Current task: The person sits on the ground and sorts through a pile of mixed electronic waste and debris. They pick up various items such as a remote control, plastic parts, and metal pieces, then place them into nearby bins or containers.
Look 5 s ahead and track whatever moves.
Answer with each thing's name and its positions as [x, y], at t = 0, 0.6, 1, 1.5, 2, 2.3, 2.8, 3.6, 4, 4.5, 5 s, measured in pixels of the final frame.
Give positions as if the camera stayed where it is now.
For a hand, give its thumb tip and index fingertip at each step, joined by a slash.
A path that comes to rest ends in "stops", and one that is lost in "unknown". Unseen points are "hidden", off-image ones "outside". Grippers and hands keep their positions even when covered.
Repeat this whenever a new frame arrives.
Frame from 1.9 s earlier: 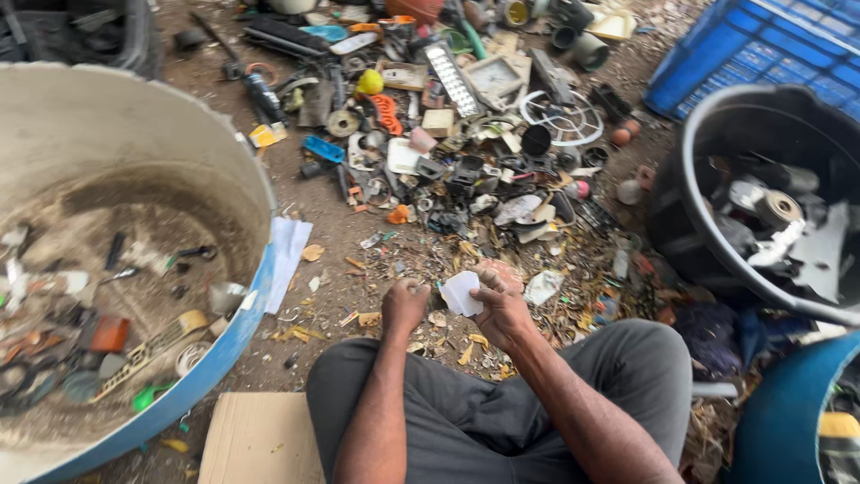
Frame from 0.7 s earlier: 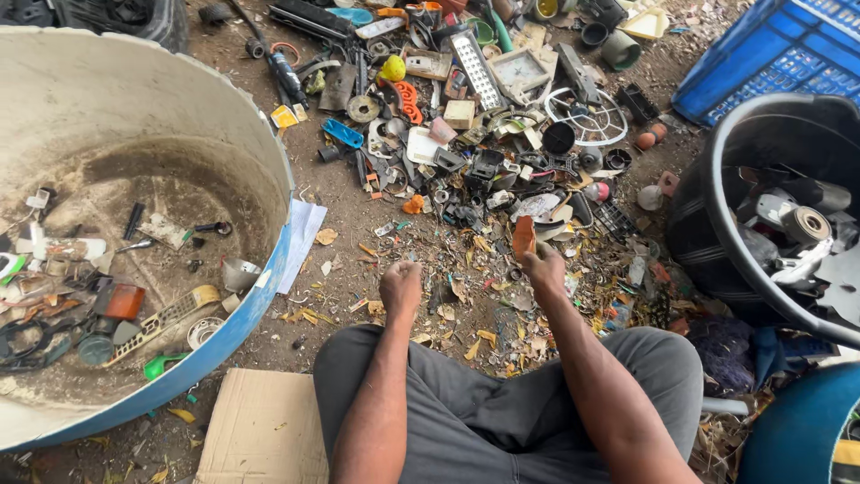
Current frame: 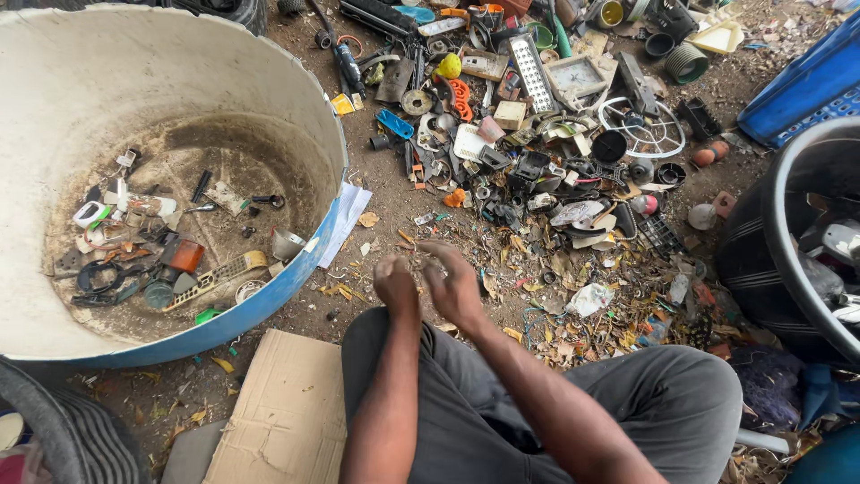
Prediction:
folded white paper sheet: [345, 223] [345, 223] [345, 223] [345, 223] [345, 223] [345, 223] [362, 210] [498, 237] [751, 285] stops
crumpled white wrapper: [589, 298] [589, 298] [589, 298] [589, 298] [591, 297] [592, 296] [600, 260] [600, 260] [601, 259] [317, 293] hidden
left hand: [402, 252]/[400, 252] [405, 229]/[372, 230] [523, 260]/[502, 246] [574, 282]/[557, 262] [390, 230]/[368, 227] [419, 251]/[400, 252] [365, 238]/[347, 236] [526, 278]/[514, 256] [554, 324]/[546, 310] [323, 283]/[322, 277] [9, 426]/outside
right hand: [420, 275]/[418, 253] [575, 303]/[573, 285] [581, 263]/[584, 244] [587, 246]/[592, 236] [566, 266]/[568, 267] [599, 265]/[605, 274] [638, 240]/[632, 239] [792, 371]/[811, 345] [567, 273]/[577, 270] [517, 307]/[503, 290] [468, 325]/[459, 299]

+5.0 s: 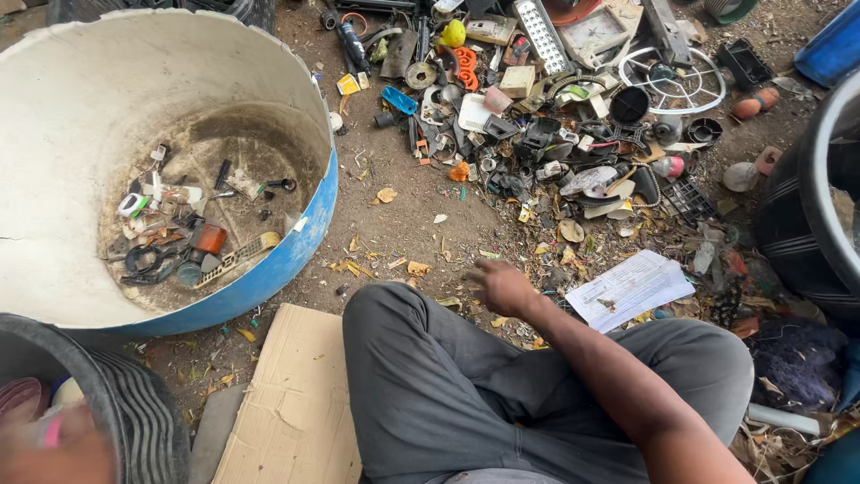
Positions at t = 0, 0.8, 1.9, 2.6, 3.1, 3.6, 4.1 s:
white light bulb: [740, 176] [740, 176] [740, 176] [740, 176] [721, 114] [583, 114] [529, 156]
small clear bottle with pink band: [668, 167] [668, 167] [688, 118] [386, 142] [168, 159] stops
crumpled grey-white sheet: [589, 180] [589, 180] [589, 180] [485, 190] [433, 201] stops
left hand: [60, 368]/[41, 368] [463, 228]/[455, 228] [469, 233]/[459, 230] [467, 241]/[446, 226] [463, 243]/[446, 231] [462, 242]/[447, 234] [468, 232]/[455, 225]
right hand: [472, 297]/[464, 271] [547, 295]/[529, 272] [672, 168]/[682, 179] [570, 129]/[565, 143] [707, 122]/[748, 112] [569, 126]/[591, 111] [540, 179]/[570, 154]

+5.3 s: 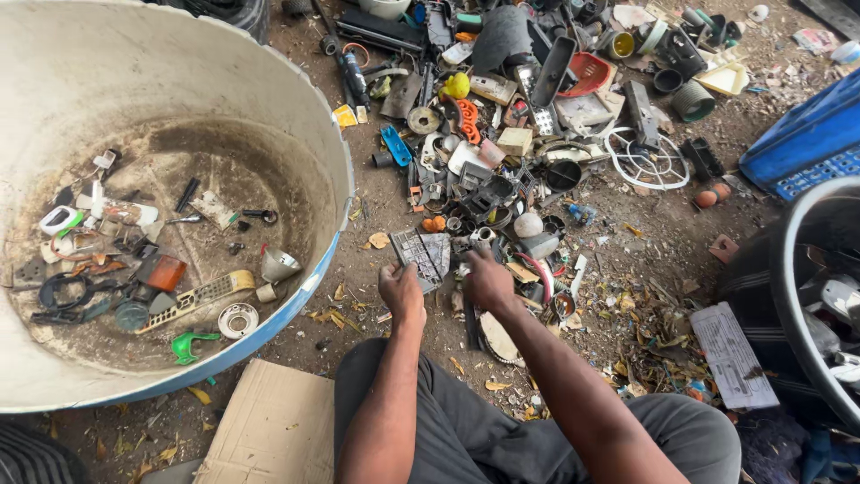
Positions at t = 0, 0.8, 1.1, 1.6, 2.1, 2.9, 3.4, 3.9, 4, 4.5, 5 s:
dark grey square plastic casing: [426, 255] [448, 256] [456, 256] [446, 259] [440, 256] [451, 260] [449, 261] [453, 261] [456, 263] [604, 371] hidden
left hand: [413, 262]/[403, 258] [435, 237]/[442, 246] [447, 253]/[447, 256] [438, 258]/[431, 255] [433, 254]/[425, 253] [444, 256]/[436, 254] [441, 257]/[432, 256] [448, 255]/[439, 252] [451, 256]/[444, 253] [529, 318]/[527, 321] [505, 321]/[493, 314]
right hand: [468, 280]/[464, 258] [473, 248]/[474, 244] [511, 272]/[510, 259] [536, 254]/[539, 238] [509, 264]/[519, 241] [555, 300]/[564, 283] [557, 278]/[559, 273] [732, 302]/[733, 295] [795, 307]/[791, 304] [647, 385]/[640, 369] outside

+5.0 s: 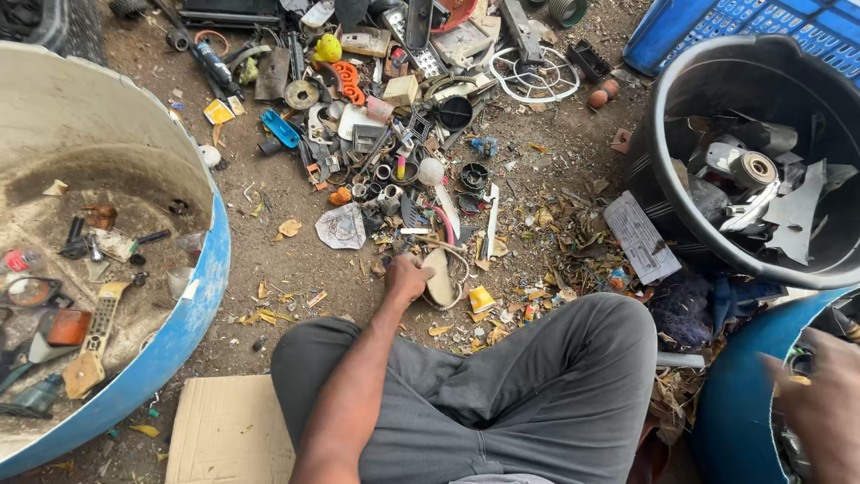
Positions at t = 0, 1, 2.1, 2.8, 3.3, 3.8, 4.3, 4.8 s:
white light bulb: [430, 171] [430, 171] [430, 171] [421, 216] [375, 250] [61, 237] stops
flat beige plastic piece: [438, 277] [394, 260] hidden hidden hidden hidden hidden hidden
long white plastic strip: [446, 210] [446, 210] [414, 258] [354, 242] [334, 220] outside stops
short white plastic strip: [490, 221] [490, 221] [490, 221] [370, 237] [346, 220] outside stops
left hand: [431, 274]/[419, 271] [365, 283]/[371, 279] [412, 273]/[416, 260] [385, 251]/[374, 240] [368, 232]/[355, 222] [240, 241]/[260, 232] [383, 243]/[402, 242] [375, 240]/[383, 243]
right hand: [718, 344]/[753, 310] [464, 257]/[461, 243] [438, 269]/[430, 270] [417, 227]/[427, 215] [434, 235]/[428, 228] [452, 252]/[442, 226] [442, 248]/[438, 230] [582, 183]/[584, 180]

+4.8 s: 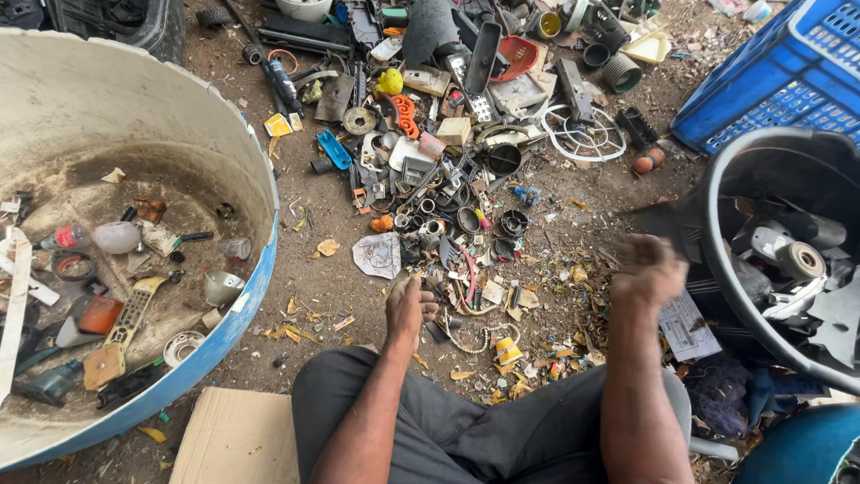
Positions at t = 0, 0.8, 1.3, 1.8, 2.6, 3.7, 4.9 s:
left hand: [415, 273]/[421, 275] [417, 272]/[422, 276] [384, 271]/[384, 269] [370, 269]/[368, 263] [395, 269]/[400, 277] [374, 265]/[383, 269] [390, 261]/[392, 261]
right hand: [638, 246]/[640, 243] [491, 244]/[487, 238] [428, 264]/[425, 270] [461, 292]/[465, 278] [437, 289]/[426, 283] [571, 299]/[568, 302] [444, 253]/[442, 248]

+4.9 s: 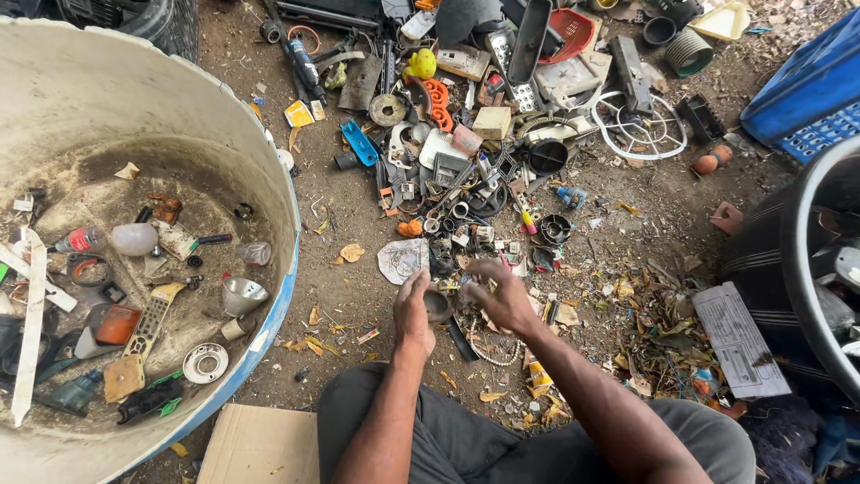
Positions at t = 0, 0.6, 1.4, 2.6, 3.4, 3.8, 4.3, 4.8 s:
round dark plastic part: hidden hidden [423, 291] [415, 269] [512, 326] [483, 333] outside hidden
left hand: [422, 278]/[422, 274] [425, 277]/[425, 272] [426, 279]/[426, 280] [420, 282]/[416, 274] [473, 315]/[494, 313] [475, 333]/[474, 330] [470, 332]/[463, 312] [446, 308]/[435, 292]
right hand: [478, 267]/[477, 261] [504, 246]/[511, 240] [446, 292]/[434, 272] [467, 237]/[469, 221] [537, 337]/[532, 330] [508, 361]/[501, 350] [826, 454]/[847, 446] outside

